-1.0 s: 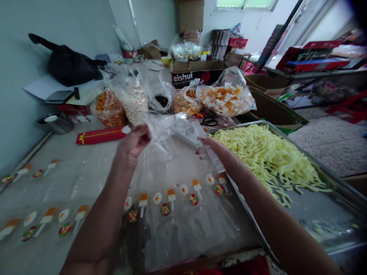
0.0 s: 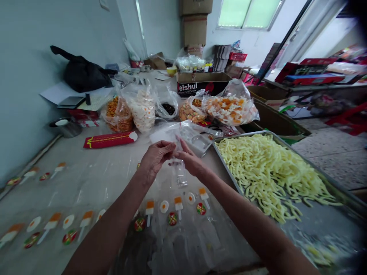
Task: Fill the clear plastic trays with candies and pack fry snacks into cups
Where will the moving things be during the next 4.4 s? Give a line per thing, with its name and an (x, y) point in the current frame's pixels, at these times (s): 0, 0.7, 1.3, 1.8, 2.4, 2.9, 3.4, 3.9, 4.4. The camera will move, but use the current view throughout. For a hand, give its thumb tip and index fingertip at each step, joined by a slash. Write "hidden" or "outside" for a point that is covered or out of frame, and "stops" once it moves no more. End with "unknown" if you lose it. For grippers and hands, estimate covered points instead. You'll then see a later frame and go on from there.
stack of clear plastic trays: (195, 139) (195, 139) (199, 141) (204, 140) (174, 137) (154, 140) stops
clear plastic tray: (179, 167) (186, 166) (188, 170) (188, 170) (188, 170) hidden hidden hidden hidden
clear plastic tray: hidden (232, 159) (251, 157) (228, 164) (202, 168) hidden hidden hidden hidden
clear plastic tray: hidden hidden hidden hidden hidden hidden (208, 130) (218, 129) (211, 136)
left hand: (177, 145)/(169, 147) (184, 155)/(176, 146) (191, 152)/(199, 141) (196, 144)/(216, 132) (170, 144)/(182, 132) (162, 146)/(173, 146) (201, 187)/(200, 181) (185, 150)/(185, 148) (204, 199)/(197, 175)

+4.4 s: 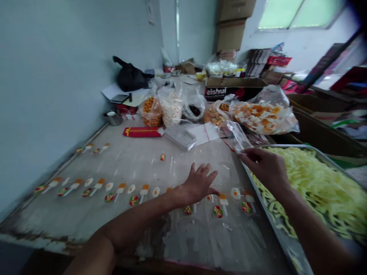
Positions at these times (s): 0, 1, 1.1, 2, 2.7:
clear plastic tray: (239, 138) (181, 213) (173, 214) (198, 208) (177, 200)
left hand: (222, 197)/(218, 174) (177, 239)/(172, 222) (171, 237)/(166, 225) (189, 198)/(176, 201) (177, 190)/(168, 197)
right hand: (241, 154)/(242, 154) (188, 253)/(187, 235) (184, 250)/(183, 235) (190, 212)/(190, 176) (164, 228)/(180, 176)

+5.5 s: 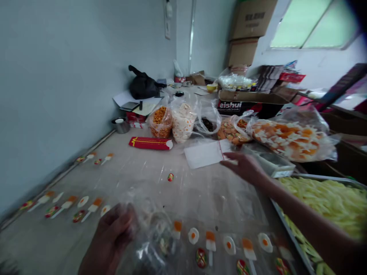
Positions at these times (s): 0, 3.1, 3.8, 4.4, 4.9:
clear plastic tray: (150, 225) (190, 157) (175, 149) (168, 155) (165, 158)
clear plastic tray: hidden hidden hidden (204, 157) (195, 150)
left hand: (130, 214)/(125, 218) (181, 155)/(179, 157) unknown

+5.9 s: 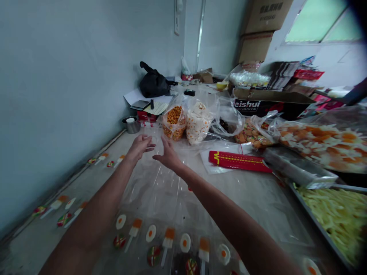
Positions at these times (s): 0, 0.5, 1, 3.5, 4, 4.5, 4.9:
stack of clear plastic trays: (298, 168) (298, 168) (298, 168) (329, 202) (208, 190) (229, 154) (241, 161)
clear plastic tray: (156, 145) (156, 155) (156, 156) hidden hidden hidden hidden
clear plastic tray: hidden hidden hidden hidden hidden (92, 170) (170, 179)
left hand: (153, 137)/(150, 135) (159, 138)/(155, 135) (158, 137)/(154, 131) (347, 200)/(308, 191) (193, 183)/(179, 184) (88, 164)/(80, 168) (160, 165)/(158, 171)
right hand: (155, 157)/(163, 136) (207, 153)/(212, 146) (175, 157)/(173, 152) unknown

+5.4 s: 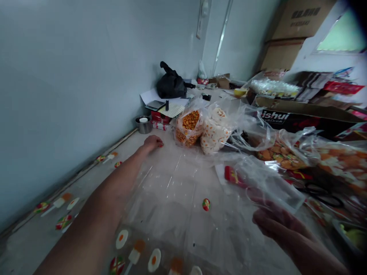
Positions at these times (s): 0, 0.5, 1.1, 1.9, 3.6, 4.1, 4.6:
stack of clear plastic trays: (270, 182) (270, 182) (270, 182) (270, 182) (259, 167) (249, 207) (233, 204)
round multicolored candy: (162, 145) (165, 144) (171, 150) stops
clear plastic tray: (261, 202) (262, 198) (241, 197) (205, 180) (145, 157) hidden hidden
left hand: (162, 145)/(161, 143) (169, 141)/(168, 141) (173, 149)/(172, 149) (173, 151)/(173, 153) (157, 148)/(154, 141) (249, 189)/(234, 184) (187, 166)/(176, 167)
right hand: (259, 213)/(252, 201) (260, 220)/(254, 208) (246, 222)/(239, 210) (206, 191)/(207, 182) (257, 181)/(279, 158) unknown

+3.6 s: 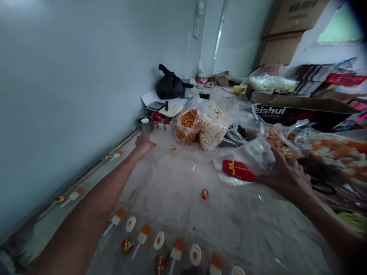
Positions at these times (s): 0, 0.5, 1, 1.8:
stack of clear plastic trays: (252, 158) (235, 189) (223, 189) (228, 186)
clear plastic tray: hidden hidden (174, 171) (140, 140)
left hand: (158, 146)/(155, 139) (236, 173)/(225, 172) (184, 158)/(175, 160) (142, 127)/(143, 128)

